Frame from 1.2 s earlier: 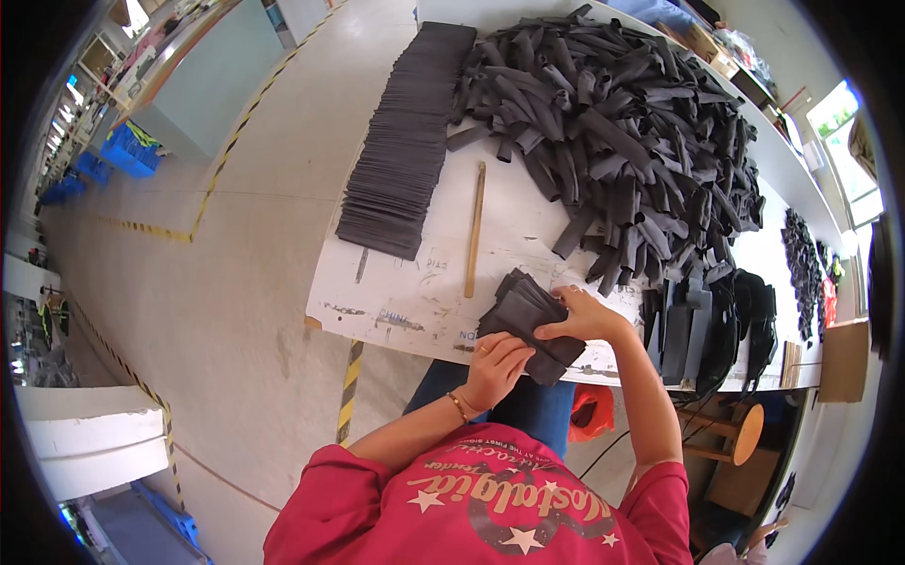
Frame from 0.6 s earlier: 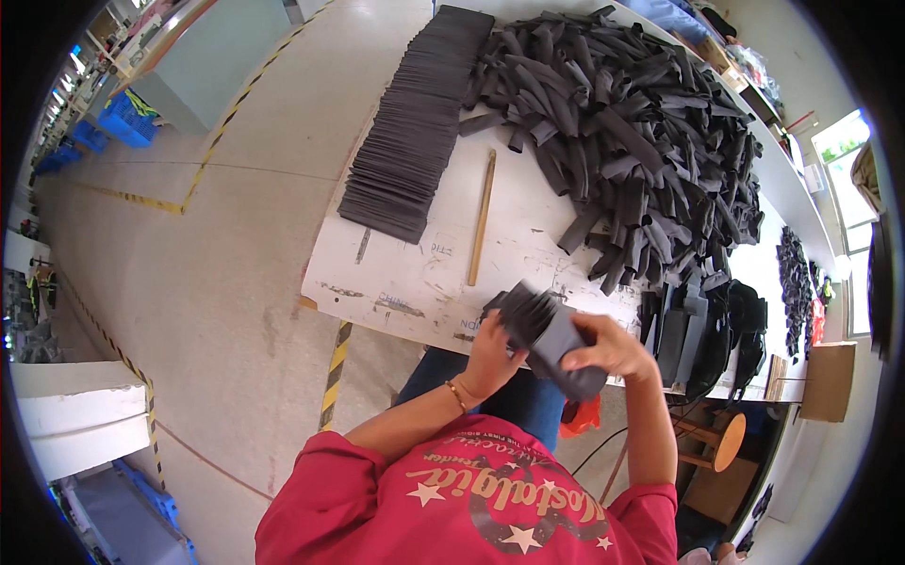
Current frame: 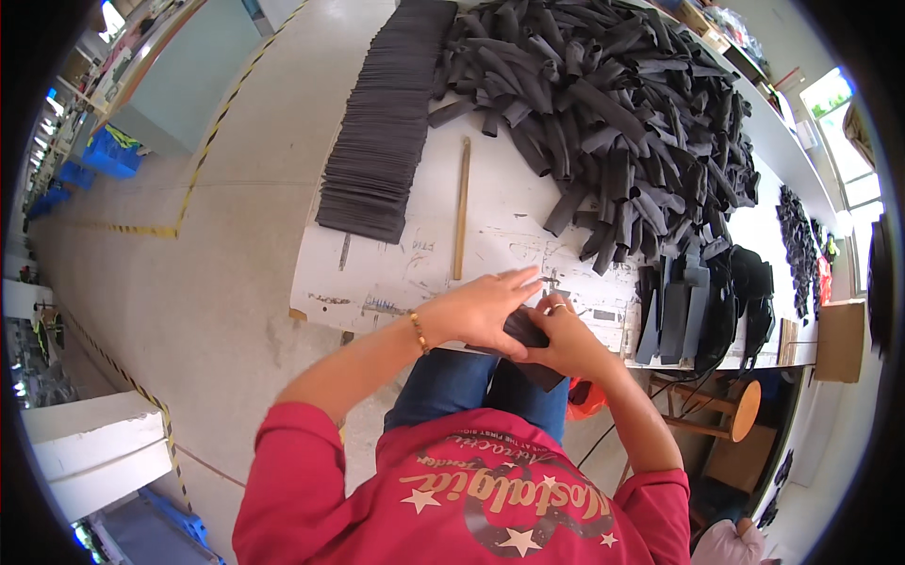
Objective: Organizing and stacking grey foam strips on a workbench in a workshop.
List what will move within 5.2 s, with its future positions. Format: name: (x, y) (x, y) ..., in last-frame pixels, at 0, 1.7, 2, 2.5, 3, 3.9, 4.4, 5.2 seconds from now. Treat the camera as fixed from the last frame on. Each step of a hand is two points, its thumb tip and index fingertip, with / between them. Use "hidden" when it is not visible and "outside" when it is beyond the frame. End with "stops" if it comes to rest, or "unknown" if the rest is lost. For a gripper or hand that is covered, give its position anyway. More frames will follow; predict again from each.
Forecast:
stack of flat grey strips: (526, 336) (534, 287) (530, 290) (527, 300) (528, 286) (528, 285) stops
left hand: (519, 341)/(529, 278) (516, 324)/(544, 244) (509, 327)/(540, 243) (507, 328)/(535, 252) (510, 313)/(539, 241) (509, 315)/(530, 249) (509, 310)/(527, 248) (502, 335)/(517, 242)
right hand: (520, 360)/(524, 313) (535, 319)/(557, 249) (528, 326)/(552, 247) (524, 333)/(547, 256) (525, 324)/(549, 248) (497, 303)/(542, 253) (498, 302)/(544, 249) (530, 318)/(546, 260)

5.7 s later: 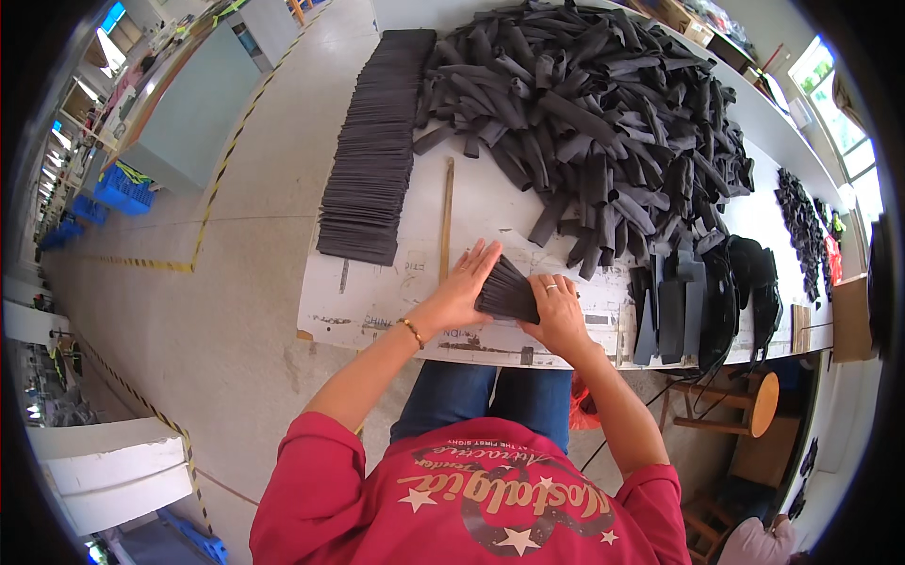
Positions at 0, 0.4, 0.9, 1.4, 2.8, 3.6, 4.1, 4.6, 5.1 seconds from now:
stack of flat grey strips: (509, 292) (526, 278) (532, 303) (533, 304) (531, 290) (481, 274) (429, 219) (419, 21) (406, 33)
left hand: (490, 320)/(498, 243) (510, 320)/(483, 241) (535, 338)/(522, 268) (540, 345)/(523, 266) (543, 332)/(521, 257) (488, 309)/(491, 264) (448, 266)/(446, 211) (512, 279)/(519, 266) (513, 291)/(521, 280)
right hand: (524, 323)/(531, 279) (525, 312)/(550, 267) (529, 332)/(540, 279) (576, 273)/(590, 223) (594, 247)/(578, 214) (481, 329)/(518, 239) (447, 246)/(452, 181) (433, 40)/(439, 9) (418, 42)/(420, 19)

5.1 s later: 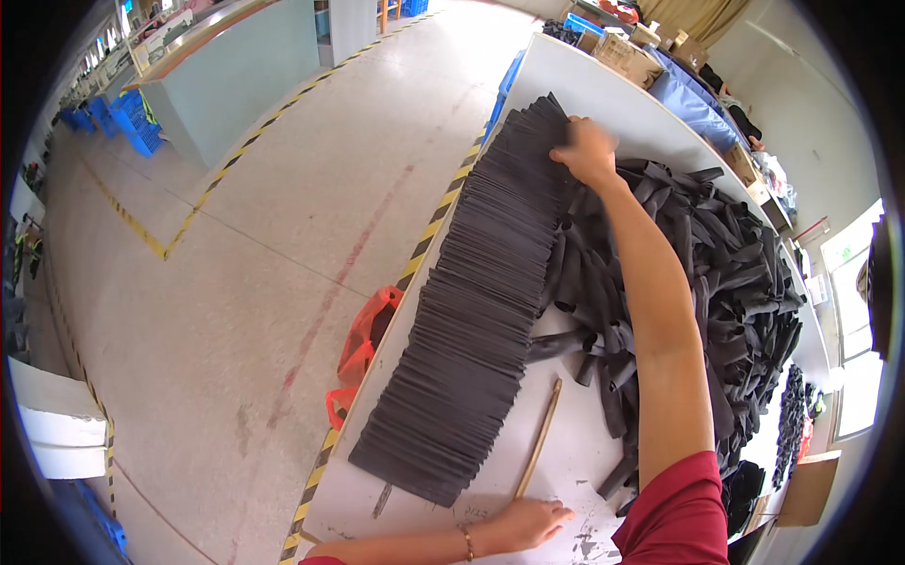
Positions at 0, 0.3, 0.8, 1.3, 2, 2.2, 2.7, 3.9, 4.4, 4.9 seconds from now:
bunch of loose grey sleeves: hidden hidden hidden hidden (661, 350) (661, 350) (669, 398) (629, 506) (610, 484) (610, 484)
left hand: (560, 529)/(569, 516) (562, 534)/(560, 525) (540, 545)/(565, 521) (541, 545)/(565, 522) (553, 530)/(564, 516) (550, 522)/(561, 510) (545, 514)/(559, 493) (642, 554)/(649, 552) (615, 548)/(619, 546) (648, 558)/(651, 555)
right hand: (557, 155)/(573, 123) (553, 143)/(559, 107) (551, 145)/(556, 99) (535, 135)/(543, 96) (625, 199)/(624, 127) (742, 332)/(763, 275) (702, 402)/(709, 376) (663, 539)/(668, 539) (655, 529)/(671, 527) (670, 529)/(673, 527)

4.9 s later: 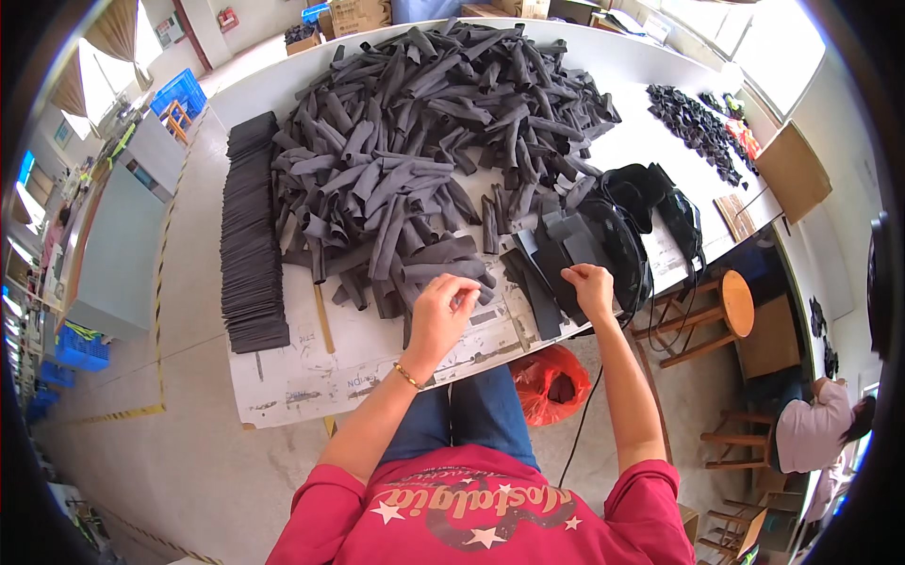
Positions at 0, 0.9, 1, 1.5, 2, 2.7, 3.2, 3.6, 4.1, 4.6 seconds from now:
grey fabric sleeve: hidden (425, 277) (425, 278) (399, 292) (400, 298) (395, 305) (355, 312) (360, 319) (366, 324) (366, 325)
black flat insert strip: (561, 280) (518, 303) (517, 303) (483, 333) (474, 330) (482, 325) (444, 334) (436, 337) hidden hidden
left hand: (476, 293)/(474, 289) (448, 277)/(440, 267) (445, 279)/(438, 271) (397, 278)/(406, 282) (402, 284)/(411, 285) (434, 306)/(407, 284) (402, 297)/(421, 298) (415, 306)/(437, 308) (414, 308)/(435, 299) (395, 307)/(413, 291)
right hand: (565, 273)/(572, 269) (510, 317)/(528, 312) (509, 321)/(523, 309) (480, 349)/(481, 320) (469, 344)/(464, 324) (466, 337)/(464, 307) (450, 352)/(452, 327) (437, 351)/(436, 332) (451, 351)/(452, 337) (452, 344)/(453, 336)

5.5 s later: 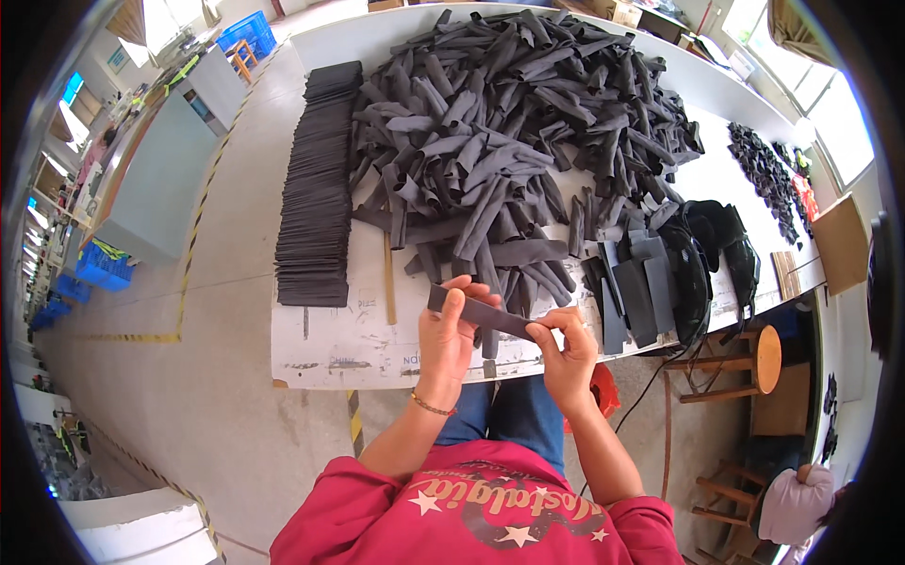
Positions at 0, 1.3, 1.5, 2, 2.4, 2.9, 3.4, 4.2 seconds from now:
grey fabric sleeve: (484, 315) (531, 352) stops
grey fabric sleeve: hidden (473, 223) (473, 223) (476, 238) (466, 258) (490, 290) (505, 300) (460, 283)
black flat insert strip: hidden hidden (632, 296) (632, 299) (633, 300) (637, 301) (559, 335) (544, 334)
grey fabric sleeve: hidden (490, 283) (490, 283) (490, 283) (490, 283) (498, 285) (515, 294) (492, 317)
left hand: (456, 291)/(469, 277) (451, 220)/(452, 215) (455, 219)/(452, 214) (471, 251)/(464, 247) (478, 278)/(474, 256) (522, 296)/(520, 282) (548, 329)/(549, 290) (475, 279)/(474, 276)
right hand: (532, 324)/(539, 325) (574, 348)/(580, 345) (603, 321)/(614, 314) (633, 297)/(643, 295) (637, 295)/(642, 293) (646, 287)/(649, 285) (560, 327)/(561, 324) (544, 348)/(548, 322)

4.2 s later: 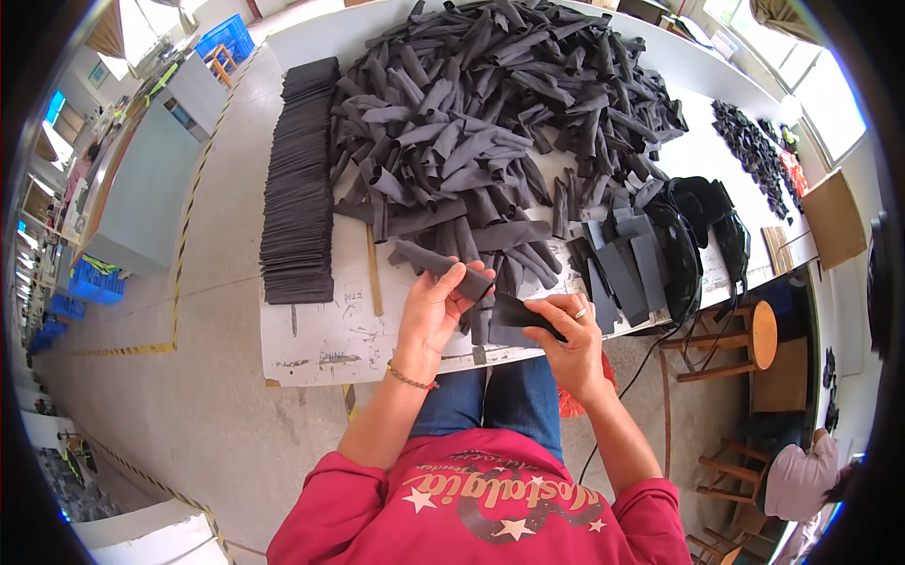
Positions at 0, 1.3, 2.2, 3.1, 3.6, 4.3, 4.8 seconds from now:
grey fabric sleeve: (443, 270) (462, 279) (441, 286) (447, 295) (447, 291) (447, 289) (437, 284)
black flat insert strip: (530, 316) (530, 302) (506, 317) hidden hidden hidden hidden
left hand: (458, 265)/(458, 262) (484, 274)/(481, 267) (491, 283)/(514, 277) (472, 277)/(494, 264) (457, 275)/(478, 261) (457, 274)/(477, 259) (429, 260)/(454, 242)
right hand: (532, 331)/(534, 305) (544, 318)/(535, 300) (503, 333)/(512, 312) (511, 328)/(515, 319) (509, 325)/(513, 317) (506, 320)/(509, 312) (497, 304)/(505, 307)

